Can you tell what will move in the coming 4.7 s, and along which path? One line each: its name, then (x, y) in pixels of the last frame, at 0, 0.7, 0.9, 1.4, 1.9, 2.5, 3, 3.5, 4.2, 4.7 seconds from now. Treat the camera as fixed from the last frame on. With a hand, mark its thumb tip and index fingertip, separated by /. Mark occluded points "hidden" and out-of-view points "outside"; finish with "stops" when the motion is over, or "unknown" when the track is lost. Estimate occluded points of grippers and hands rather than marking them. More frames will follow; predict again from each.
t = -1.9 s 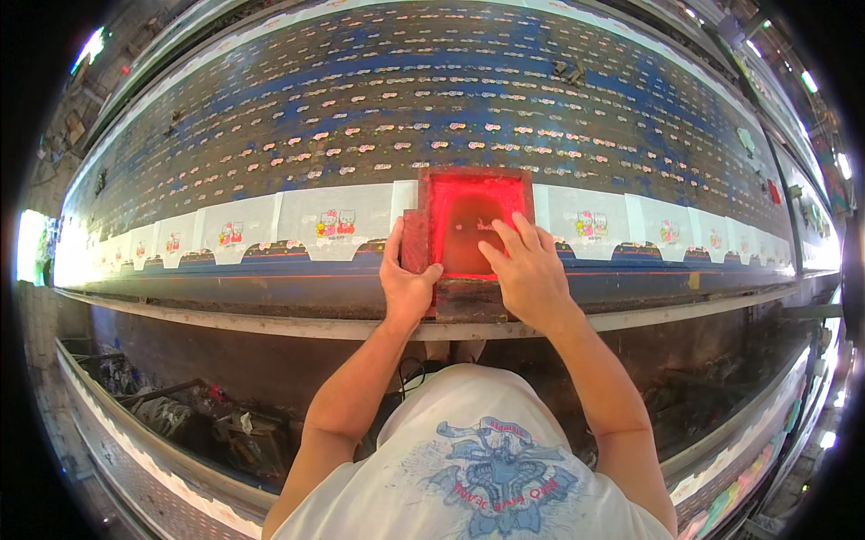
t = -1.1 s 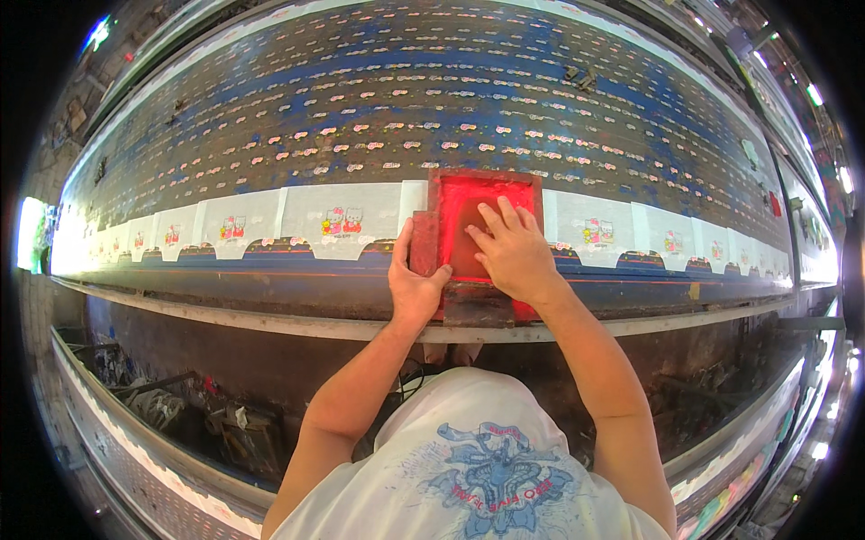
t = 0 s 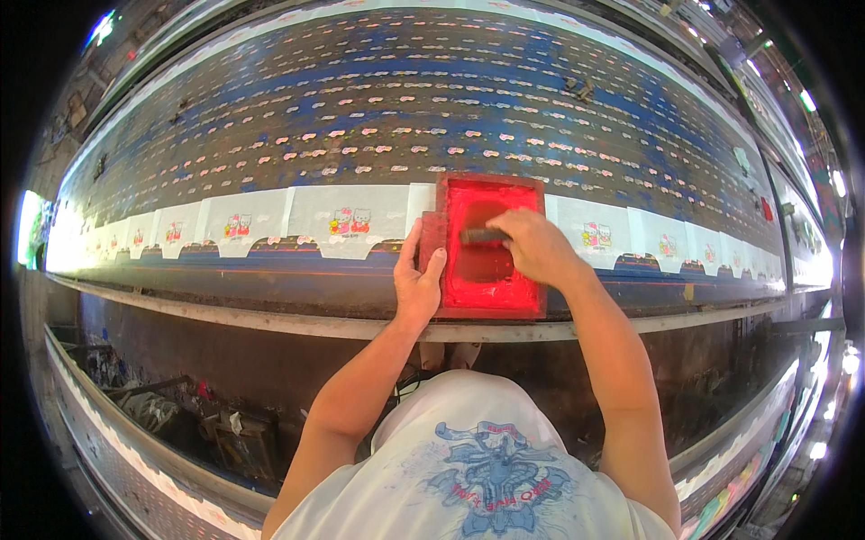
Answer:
red wooden printing screen frame: (491, 244) (488, 245) (488, 247) (508, 242) (593, 251) (599, 254) (585, 250) (593, 252) stops
dark wooden squeegee: (491, 235) (482, 297) (481, 305) (501, 306) (586, 303) (590, 304) (598, 304) (603, 233) (597, 298) (594, 304)
left hand: (442, 251)/(420, 219) (442, 253)/(419, 222) (452, 259)/(418, 220) (463, 265)/(433, 216) (552, 267)/(525, 222) (561, 270)/(528, 225) (555, 272)/(525, 227) (557, 257)/(534, 227) (559, 258)/(535, 229) (558, 269)/(534, 227)
right hand: (513, 241)/(492, 225) (500, 314)/(480, 291) (494, 330)/(482, 303) (542, 324)/(547, 299) (621, 326)/(624, 303) (635, 321)/(637, 303) (600, 324)/(599, 301) (615, 237)/(602, 222) (608, 312)/(595, 295) (625, 315)/(630, 295)

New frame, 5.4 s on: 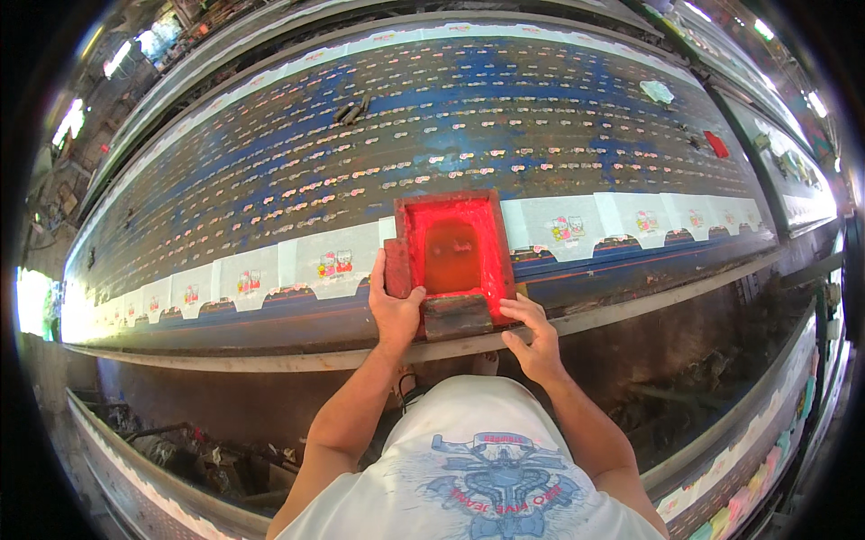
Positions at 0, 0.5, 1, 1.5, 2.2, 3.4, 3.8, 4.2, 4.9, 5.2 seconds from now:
red wooden printing screen frame: (454, 259) (458, 263) (457, 262) (458, 263) (459, 259) (511, 253) (564, 246) stops
dark wooden squeegee: (457, 316) (459, 317) (461, 316) (464, 243) (461, 302) (519, 310) (575, 295) (579, 295) (584, 292) (586, 279)
left hand: (419, 289)/(381, 250) (420, 292)/(380, 254) (424, 289)/(383, 253) (420, 277)/(396, 251) (421, 280)/(396, 255) (475, 282)/(437, 242) (532, 272)/(493, 238) (538, 273)/(497, 239) stops
right hand: (503, 336)/(501, 312) (519, 331)/(515, 313) (472, 340)/(459, 312) (485, 245)/(466, 236) (482, 312)/(457, 298) (553, 328)/(554, 303) (611, 314)/(611, 293) (619, 309)/(618, 294) (601, 307)/(590, 291) (599, 295)/(587, 277)

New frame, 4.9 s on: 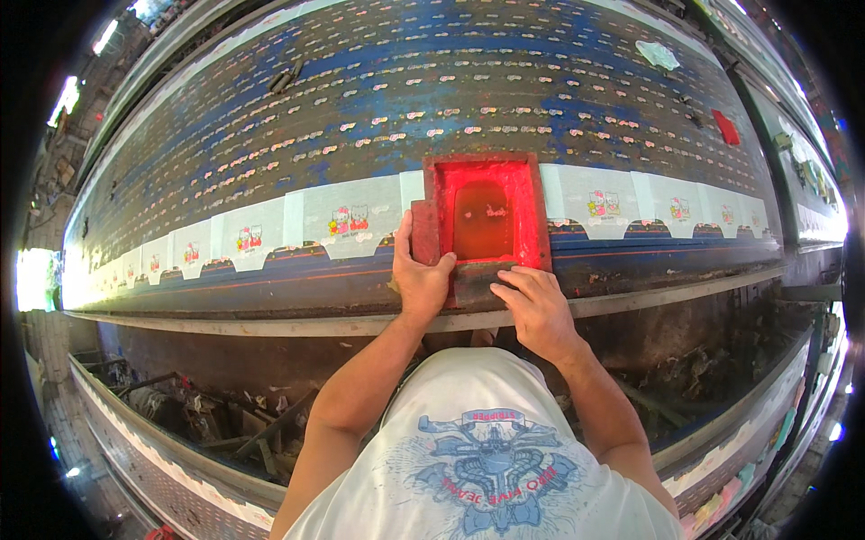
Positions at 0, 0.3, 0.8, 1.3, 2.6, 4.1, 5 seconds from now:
red wooden printing screen frame: (485, 228) (485, 228) (480, 228) (489, 228) (493, 220) (593, 224) (603, 223)
dark wooden squeegee: (487, 286) (485, 273) (487, 282) (489, 186) (496, 287) (609, 277) (607, 192)
left hand: (451, 254)/(407, 213) (450, 255)/(405, 214) (444, 253)/(399, 215) (433, 240)/(408, 211) (449, 245)/(410, 203) (569, 247)/(529, 205) (566, 233)/(542, 207)
right hand: (513, 305)/(497, 285) (508, 292)/(489, 270) (501, 290)/(486, 279) (510, 191)/(488, 178) (536, 296)/(540, 270) (622, 309)/(624, 284) (619, 202)/(601, 183)

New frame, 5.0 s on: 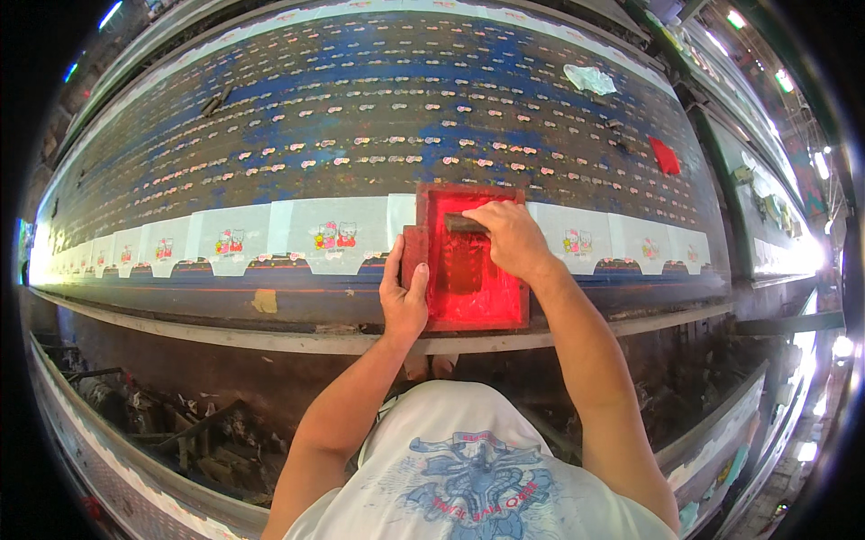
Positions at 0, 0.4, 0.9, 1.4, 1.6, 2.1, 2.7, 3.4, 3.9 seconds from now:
red wooden printing screen frame: (470, 256) (470, 255) (468, 253) (548, 255) (572, 256) (564, 258) (566, 258) (573, 257) (575, 259)
dark wooden squeegee: (473, 223) (470, 294) (470, 317) (549, 313) (577, 310) (578, 310) (583, 309) (580, 278) (580, 272)
left hand: (424, 266)/(404, 238) (423, 264)/(400, 236) (430, 272)/(394, 228) (510, 277)/(486, 231) (535, 276)/(509, 233) (540, 277)/(505, 236) (539, 277)/(508, 235) (540, 269)/(513, 236) (539, 268)/(516, 240)
right hand: (492, 233)/(470, 213) (490, 307)/(465, 286) (484, 331)/(483, 303) (575, 321)/(580, 300) (600, 319)/(605, 299) (624, 316)/(626, 302) (587, 335)/(589, 314) (594, 283)/(576, 271) (590, 284)/(575, 265)

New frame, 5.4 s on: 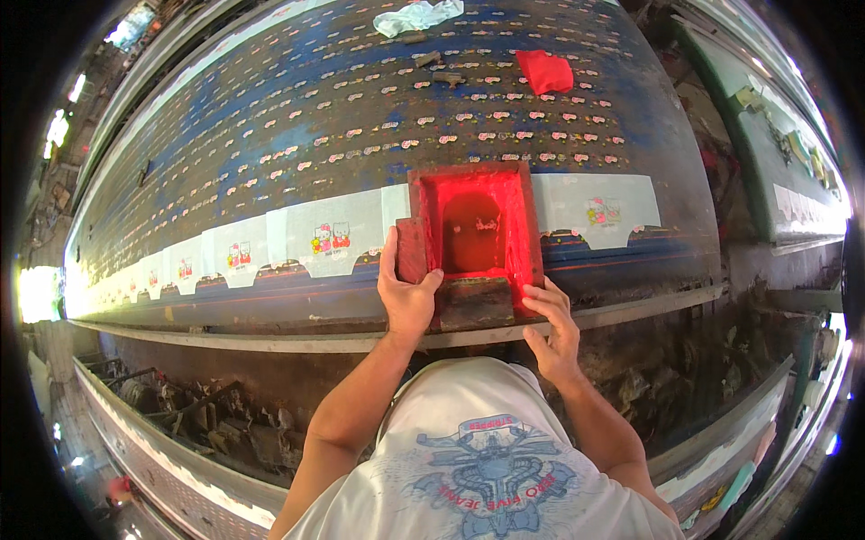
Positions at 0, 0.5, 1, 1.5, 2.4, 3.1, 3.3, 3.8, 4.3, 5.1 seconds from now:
red wooden printing screen frame: (476, 242) (477, 240) (479, 239) (479, 240) (480, 235) (514, 228) (571, 227) (602, 228) (608, 231) (601, 230)
dark wooden squeegee: (477, 304) (477, 302) (474, 291) (474, 199) (477, 299) (513, 297) (573, 290) (605, 284) (612, 285) (616, 277)
left hand: (436, 271)/(391, 229) (438, 268)/(394, 228) (444, 266)/(397, 226) (419, 252)/(397, 226) (439, 246)/(404, 218) (473, 259)/(430, 209) (532, 253)/(498, 205) (565, 255)/(524, 211) (572, 255)/(530, 210) (573, 254)/(531, 212)
right hand: (523, 330)/(523, 302) (513, 328)/(511, 307) (498, 305)/(476, 285) (497, 206)/(471, 188) (487, 333)/(475, 293) (552, 305)/(559, 276) (606, 295)/(613, 271) (640, 303)/(643, 280) (636, 305)/(640, 289) (627, 289)/(613, 270)

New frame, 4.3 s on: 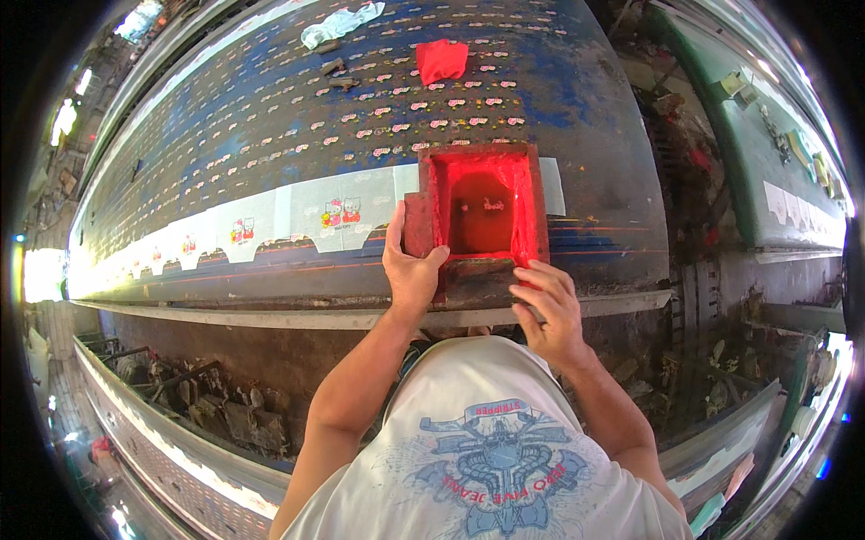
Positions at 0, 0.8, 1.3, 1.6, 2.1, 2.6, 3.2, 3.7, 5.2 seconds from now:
red wooden printing screen frame: (482, 221) (486, 221) (485, 221) (488, 221) (480, 220) (476, 211) (480, 215) (478, 211) (452, 215)
dark wooden squeegee: (481, 282) (482, 273) (484, 181) (482, 229) (479, 280) (467, 279) (468, 273) (468, 266) (436, 269)
left hand: (445, 248)/(401, 202) (450, 247)/(406, 204) (426, 229)/(407, 202) (429, 232)/(410, 207) (426, 232)/(401, 206) (432, 242)/(392, 204) (438, 234)/(400, 198) (437, 229)/(397, 193) (409, 239)/(373, 202)
right hand: (515, 307)/(513, 289) (502, 288)/(481, 265) (506, 191)/(484, 172) (506, 244)/(479, 223) (484, 317)/(471, 284) (524, 307)/(519, 295) (544, 368)/(537, 361) (567, 355)/(563, 347) (664, 327)/(662, 323)

